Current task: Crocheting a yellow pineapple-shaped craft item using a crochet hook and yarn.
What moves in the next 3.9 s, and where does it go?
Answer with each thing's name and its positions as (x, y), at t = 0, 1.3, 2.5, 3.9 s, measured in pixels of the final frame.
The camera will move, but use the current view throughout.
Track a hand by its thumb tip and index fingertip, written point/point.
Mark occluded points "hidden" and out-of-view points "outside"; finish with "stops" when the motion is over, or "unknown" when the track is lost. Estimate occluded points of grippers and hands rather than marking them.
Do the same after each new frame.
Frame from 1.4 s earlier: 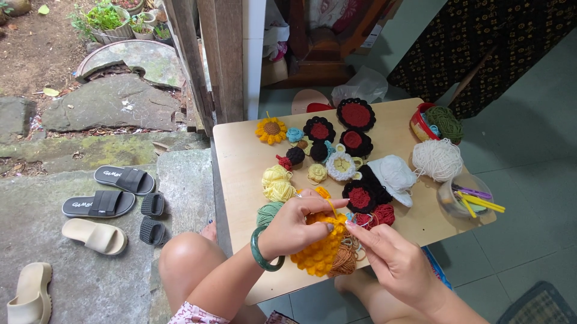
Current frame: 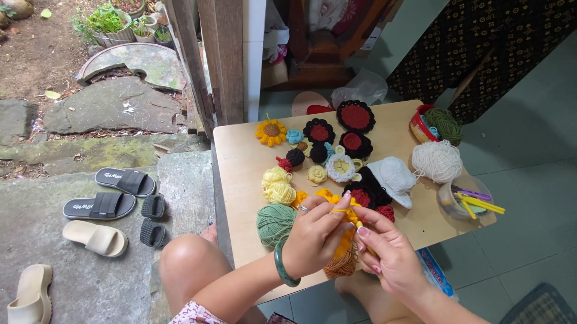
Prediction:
yellow crocheted pineapple piece: (343, 229) (323, 253) (317, 268) (320, 262)
yellow-handled crochet hook: (360, 227) (361, 244) (372, 249) (360, 238)
left hand: (344, 226)/(352, 197) (331, 236)/(356, 222) (333, 242)/(343, 241) (337, 232)/(341, 234)
right hand: (364, 233)/(353, 210) (367, 253)/(351, 232) (381, 259)/(371, 243) (373, 253)/(350, 235)

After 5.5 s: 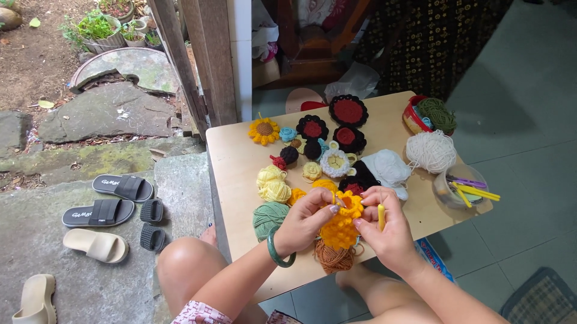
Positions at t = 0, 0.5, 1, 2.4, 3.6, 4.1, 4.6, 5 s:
yellow crocheted pineapple piece: (341, 225) (339, 227) (342, 225) (336, 222) (325, 214) (328, 213) (330, 212) (330, 219)
yellow-handled crochet hook: (381, 215) (385, 220) (384, 220) (380, 225) (349, 219) stops
left hand: (334, 210)/(336, 206) (335, 212)/(339, 210) (332, 207)/(334, 206) (330, 211)/(334, 210) (319, 197)/(322, 192) (320, 199)/(323, 195) (323, 204)/(327, 201) (321, 200)/(323, 193)
right hand: (358, 225)/(363, 204) (359, 224)/(361, 223) (360, 226)/(361, 221) (359, 226)/(360, 219) (354, 228)/(343, 198) stops

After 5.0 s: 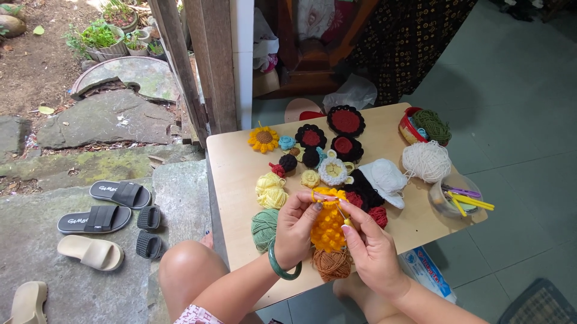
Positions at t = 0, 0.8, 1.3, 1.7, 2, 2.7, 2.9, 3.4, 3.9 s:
yellow-handled crochet hook: (347, 222) (346, 227) (346, 231) (341, 232) (343, 233) (342, 234) (344, 233) (345, 233) (347, 228)
left hand: (319, 207)/(322, 200) (320, 211)/(322, 205) (315, 216)/(317, 209) (315, 216)/(316, 211) (315, 217)/(317, 212) (311, 209)/(314, 205) (313, 211)/(315, 207) (314, 220)/(320, 215) (320, 213)/(323, 208)
right hand: (346, 232)/(342, 205) (345, 235)/(336, 208) (343, 241)/(340, 215) (343, 244)/(333, 215) (344, 245)/(331, 216) (343, 246)/(333, 216) (345, 244)/(333, 218) (345, 244)/(335, 218) (345, 238)/(340, 216)

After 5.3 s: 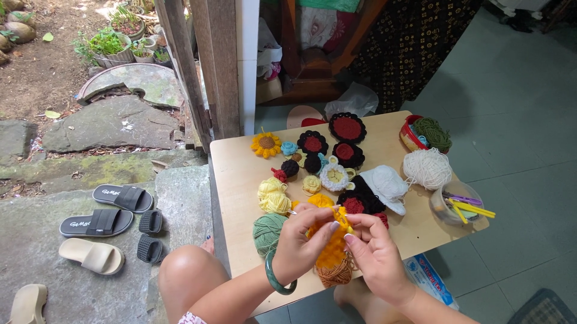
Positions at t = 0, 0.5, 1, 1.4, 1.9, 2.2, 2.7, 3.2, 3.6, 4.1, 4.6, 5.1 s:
yellow crocheted pineapple piece: (331, 245) (327, 253) (317, 257) (313, 262) (335, 225) (334, 243) (337, 236) (333, 247) (328, 253) (318, 257) (324, 259) (330, 268)
yellow-handled crochet hook: (349, 230) (353, 242) (350, 245) (348, 249) (352, 245) (356, 234) (358, 234) (354, 241) (359, 244) (355, 248) (357, 249) (367, 252)
left hand: (333, 228)/(336, 213) (333, 245)/(337, 197) (322, 241)/(337, 203) (319, 243)/(340, 219) (330, 239)/(350, 216) (334, 232)/(333, 217) (329, 227)/(335, 217) (333, 238)/(342, 222) (328, 238)/(341, 223) (323, 239)/(335, 229) (325, 239)/(335, 236) (342, 245)/(337, 247)
right hand: (350, 241)/(346, 218) (358, 254)/(355, 229) (354, 257)/(347, 244) (360, 263)/(350, 254) (358, 249)/(341, 231) (362, 237)/(347, 215) (365, 239)/(351, 217) (356, 251)/(344, 227) (360, 255)/(354, 233) (364, 259)/(354, 247) (365, 254)/(355, 241) (362, 258)/(351, 231)

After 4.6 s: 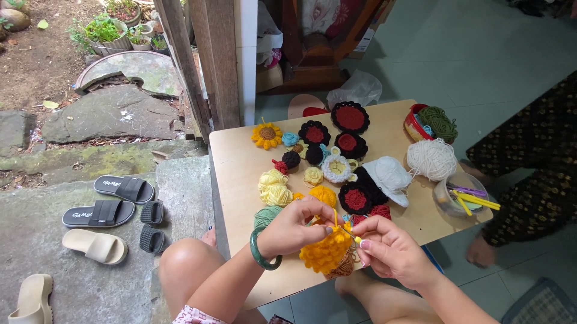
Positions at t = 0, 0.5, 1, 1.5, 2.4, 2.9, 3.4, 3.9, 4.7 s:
yellow crocheted pineapple piece: (325, 250) (330, 259) (325, 217) (324, 201) (314, 188) (315, 189) (316, 191) (316, 191) (311, 194)
yellow-handled crochet hook: (358, 239) (368, 243) (356, 185) (333, 166) (318, 147) (322, 149) (323, 151) (322, 151) (318, 154)
left hand: (325, 230)/(335, 227) (343, 236)/(338, 238) (320, 188)/(321, 191) (302, 179)/(307, 178) (288, 165)/(295, 164) (291, 164)/(296, 165) (294, 166)/(297, 166) (293, 167)/(297, 166) (288, 168)/(291, 169)
right hand: (366, 245)/(356, 232) (363, 249)/(352, 222) (499, 306)/(510, 308) (516, 319)/(536, 292) outside outside outside outside outside

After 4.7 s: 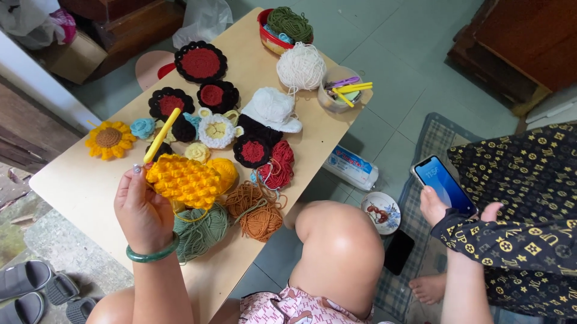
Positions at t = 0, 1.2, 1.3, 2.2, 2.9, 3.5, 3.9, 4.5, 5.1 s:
yellow crocheted pineapple piece: (184, 181) (219, 186) (226, 187) (228, 220) (207, 211) (220, 205) (226, 197) (228, 187) (225, 184)
yellow-handled crochet hook: (161, 136) (232, 151) (249, 156) (247, 183) (244, 188) (246, 194) (246, 189) (242, 191) (236, 192)
left hand: (135, 172)/(140, 170) (193, 174)/(196, 172) (210, 175)/(214, 174) (229, 201)/(220, 175) (211, 219)/(210, 179) (222, 219)/(225, 187) (226, 211)/(227, 179) (233, 205)/(228, 181) (229, 202)/(225, 180)
right hand: (490, 194)/(437, 194) (371, 197)/(375, 174) (342, 194)/(346, 166) (253, 183)/(229, 171) (276, 191)/(246, 194) (280, 195)/(251, 196) (273, 192)/(249, 192) (272, 194)/(248, 193) (269, 199)/(242, 191)

